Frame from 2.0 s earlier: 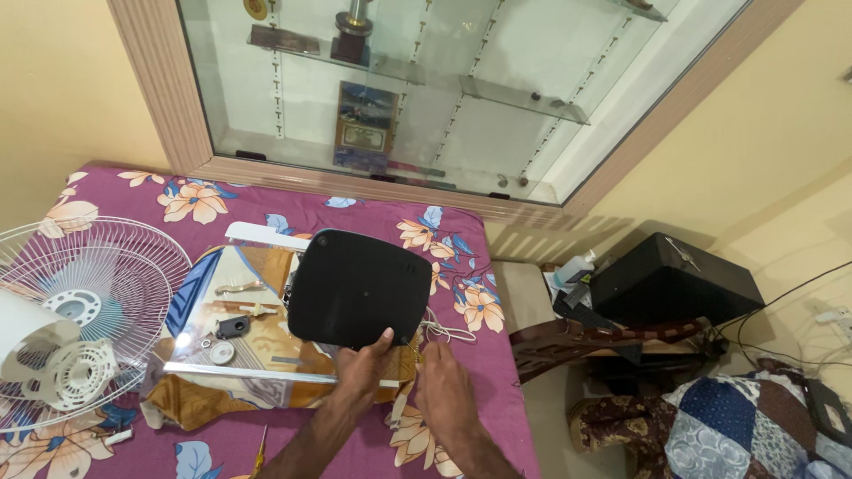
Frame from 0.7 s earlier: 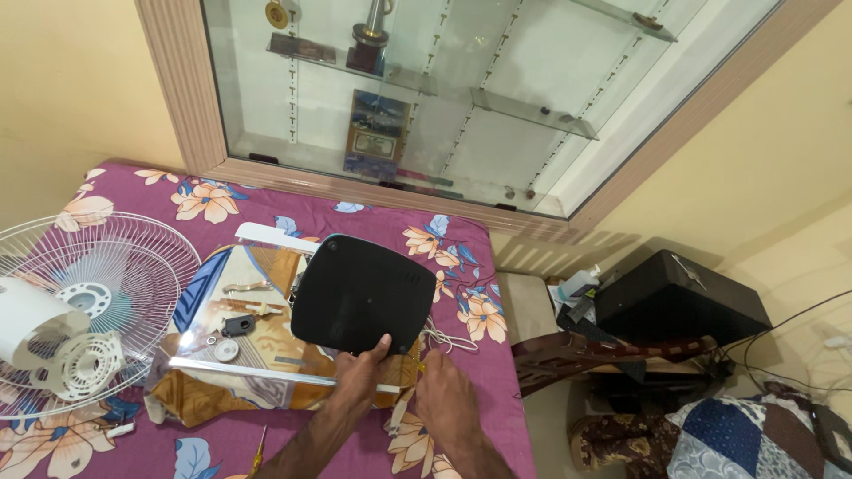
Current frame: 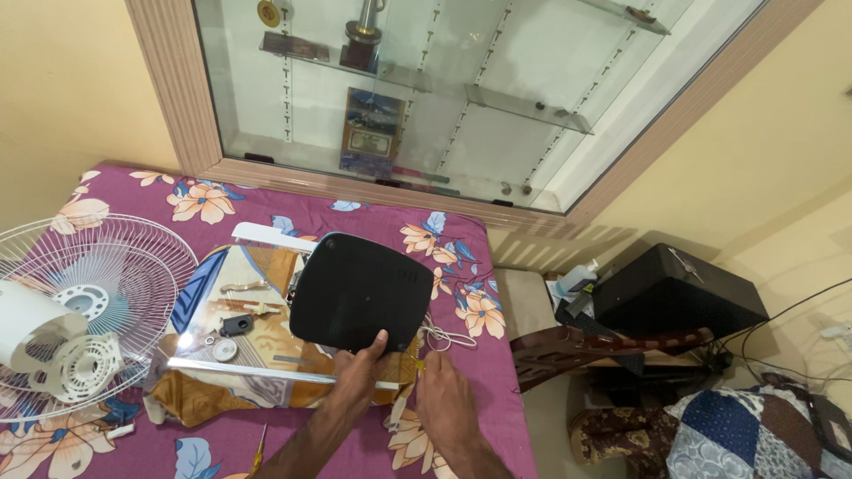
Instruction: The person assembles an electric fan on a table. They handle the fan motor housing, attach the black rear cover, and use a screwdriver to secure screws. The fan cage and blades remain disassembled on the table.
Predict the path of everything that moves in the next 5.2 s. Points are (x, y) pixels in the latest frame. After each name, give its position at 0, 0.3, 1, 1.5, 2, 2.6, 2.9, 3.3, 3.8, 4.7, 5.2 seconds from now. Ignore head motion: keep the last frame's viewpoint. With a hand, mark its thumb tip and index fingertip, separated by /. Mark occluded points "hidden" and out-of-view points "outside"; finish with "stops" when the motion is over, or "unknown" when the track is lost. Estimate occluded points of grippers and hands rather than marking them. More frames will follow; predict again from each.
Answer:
fan body with black base: (359, 293) (357, 293) (358, 294) (353, 291) (359, 295) (364, 296) (358, 293) (356, 291) (348, 287) (350, 284) (344, 276)
yellow-handled screwdriver: (421, 365) (418, 363) (417, 364) (417, 361) (418, 363) (421, 351) (414, 361) (414, 361) (422, 360) (411, 344) (418, 347)
left hand: (384, 335)/(381, 341) (382, 333)/(378, 336) (381, 335)/(382, 344) (379, 328)/(381, 331) (380, 332)/(382, 345) (373, 327)/(377, 331) (370, 325)/(374, 330) (370, 322)/(374, 326) (362, 318)/(364, 315) (364, 317)/(366, 316) (358, 309)/(358, 309)
right hand: (420, 372)/(429, 367) (417, 368)/(429, 378) (419, 369)/(427, 372) (414, 368)/(427, 362) (417, 359)/(423, 384) (414, 391)/(419, 368) (412, 361)/(420, 366) (424, 358)/(419, 367) (414, 356)/(425, 352) (412, 341)/(418, 364) (414, 344)/(417, 345)

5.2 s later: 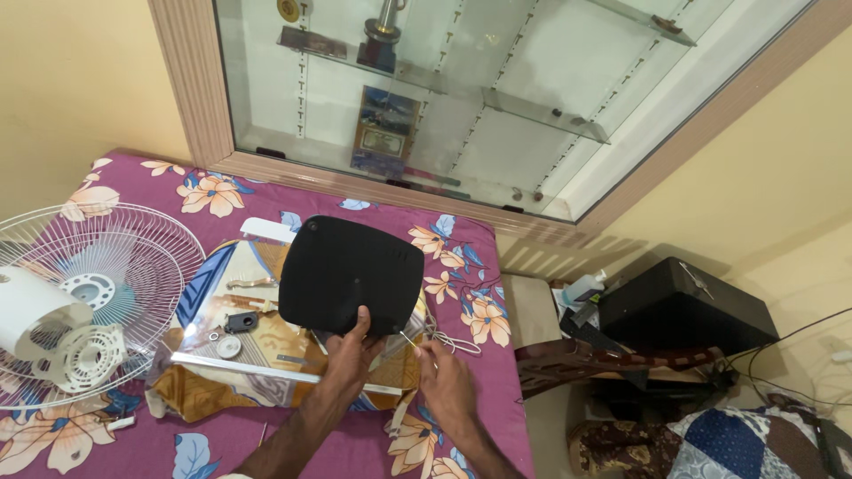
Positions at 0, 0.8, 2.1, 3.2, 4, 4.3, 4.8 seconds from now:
fan body with black base: (350, 277) (351, 282) (352, 291) (347, 284) (377, 299) (383, 324) (377, 314)
yellow-handled screwdriver: (422, 351) (415, 356) (411, 359) (419, 373) (449, 327) (454, 327) (402, 317)
left hand: (363, 310)/(363, 310) (362, 318)/(364, 316) (362, 326)/(367, 330) (358, 317)/(360, 315) (327, 332)/(314, 335) (335, 316)/(324, 291) (325, 313)/(322, 293)
right hand: (419, 348)/(421, 349) (413, 356)/(416, 351) (414, 348)/(412, 369) (428, 360)/(411, 373) (424, 325)/(429, 323) (429, 331)/(433, 323) (403, 321)/(404, 326)

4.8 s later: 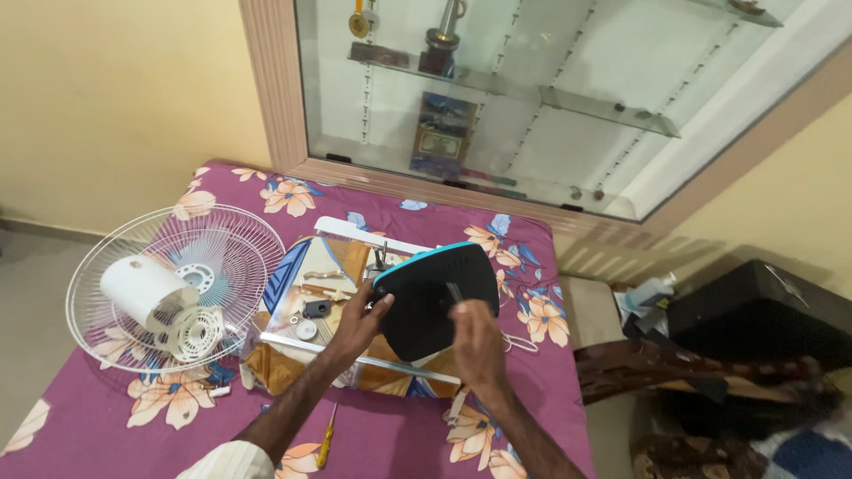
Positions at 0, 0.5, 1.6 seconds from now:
yellow-handled screwdriver: (459, 303) (405, 314) (410, 308)
right hand: (460, 307)/(461, 312) (396, 305)/(405, 308) (400, 297)/(415, 301)

